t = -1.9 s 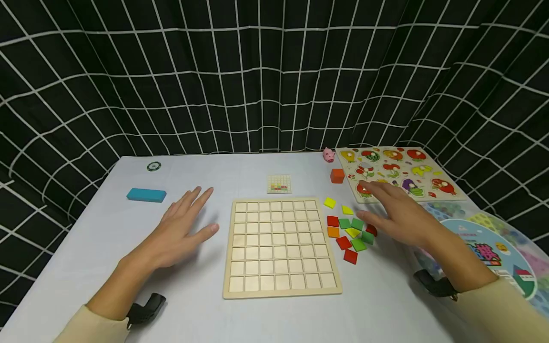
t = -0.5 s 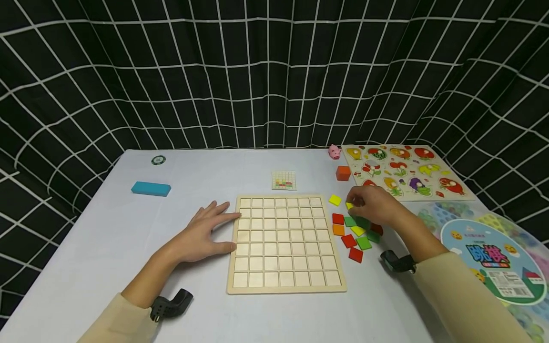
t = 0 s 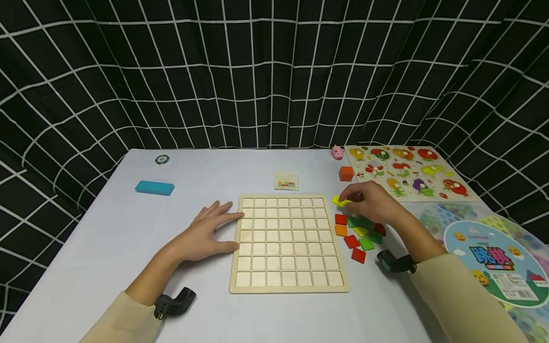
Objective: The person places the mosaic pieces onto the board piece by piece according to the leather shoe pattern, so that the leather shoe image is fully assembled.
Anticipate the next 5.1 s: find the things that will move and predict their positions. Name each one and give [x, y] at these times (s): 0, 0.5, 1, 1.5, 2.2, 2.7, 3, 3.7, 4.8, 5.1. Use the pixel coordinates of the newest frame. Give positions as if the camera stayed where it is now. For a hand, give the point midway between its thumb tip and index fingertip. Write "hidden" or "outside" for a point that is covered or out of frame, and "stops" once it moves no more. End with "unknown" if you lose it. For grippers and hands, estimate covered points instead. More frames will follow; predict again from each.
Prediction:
yellow quarter-circle tile: [345, 203] [311, 203] [271, 227] [258, 234] stops
yellow quarter-circle tile: [360, 231] [360, 231] [360, 231] [360, 231] [360, 231] [360, 231] [360, 231] [360, 231] [357, 230] [348, 218]
right hand: [347, 205] [315, 202] [275, 225] [264, 234] [264, 239] [292, 223] [327, 219] [363, 233] [360, 233] [348, 219]

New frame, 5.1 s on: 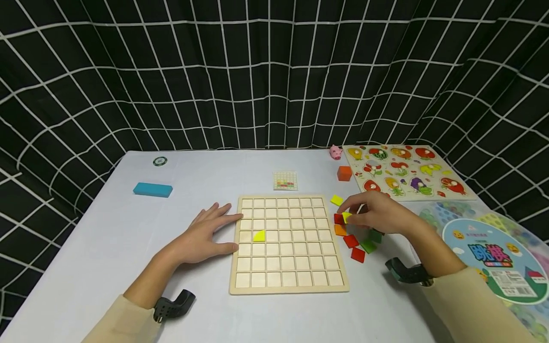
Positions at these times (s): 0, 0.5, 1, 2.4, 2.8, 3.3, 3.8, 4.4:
yellow quarter-circle tile: [347, 217] [314, 214] [285, 233] stops
yellow square tile: [337, 200] [337, 200] [337, 200] [337, 200] [337, 200] [337, 200] [337, 200] [312, 205]
right hand: [347, 218] [317, 213] [288, 234] [287, 237] [296, 222] [335, 198] [339, 202] [316, 204]

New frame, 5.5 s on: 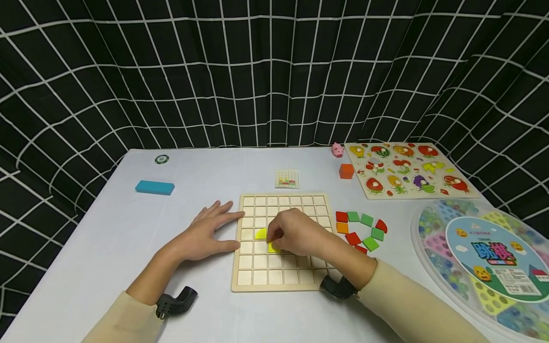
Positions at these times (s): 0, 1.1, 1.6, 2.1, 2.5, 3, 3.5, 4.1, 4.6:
orange square tile: [342, 228] [342, 228] [342, 229] [335, 220] [291, 221] [261, 243] stops
right hand: [276, 246] [339, 224] [345, 231] [336, 224] [296, 221] [263, 241] [262, 248] [279, 236] [326, 224]

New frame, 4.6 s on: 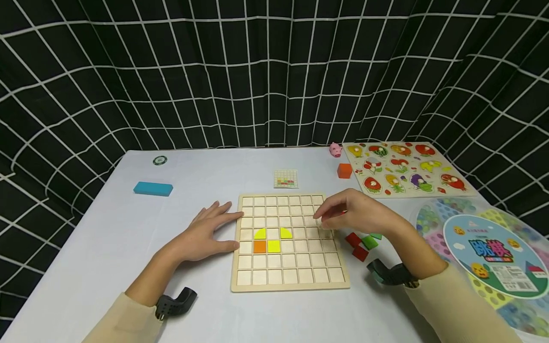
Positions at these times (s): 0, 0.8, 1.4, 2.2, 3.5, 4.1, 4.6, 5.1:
green square tile: [351, 215] [351, 215] [351, 215] [342, 213] [259, 262] stops
right hand: [324, 223] [354, 235] [355, 218] [346, 212] [263, 261] [266, 259] [316, 230] [351, 233]

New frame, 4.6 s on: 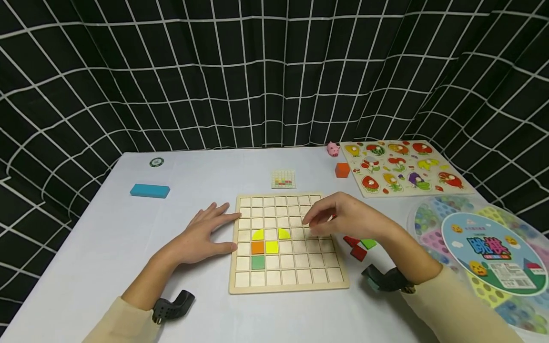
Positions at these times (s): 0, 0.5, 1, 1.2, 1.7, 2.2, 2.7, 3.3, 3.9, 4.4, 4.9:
red square tile: [351, 240] [351, 240] [350, 237] [351, 237] [303, 235] [273, 258] stops
right hand: [314, 230] [349, 233] [354, 241] [354, 238] [307, 234] [275, 257] [273, 263] [301, 252] [356, 253] stops

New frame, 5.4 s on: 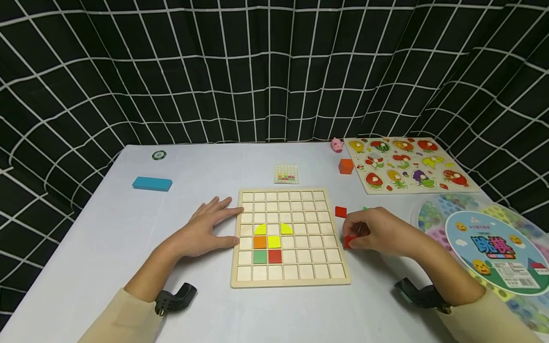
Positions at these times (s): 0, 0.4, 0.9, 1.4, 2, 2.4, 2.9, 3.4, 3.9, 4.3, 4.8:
red square tile: [349, 242] [305, 247] [289, 257] stops
light green square tile: [371, 239] [371, 239] [371, 239] [371, 239] [371, 239] [371, 238] [370, 238] [364, 238] [311, 245] [304, 254] [303, 256]
right hand: [351, 245] [312, 246] [294, 257] [292, 259] [298, 257] [326, 243] [371, 244] [364, 241] [316, 246] [306, 251] [305, 254]

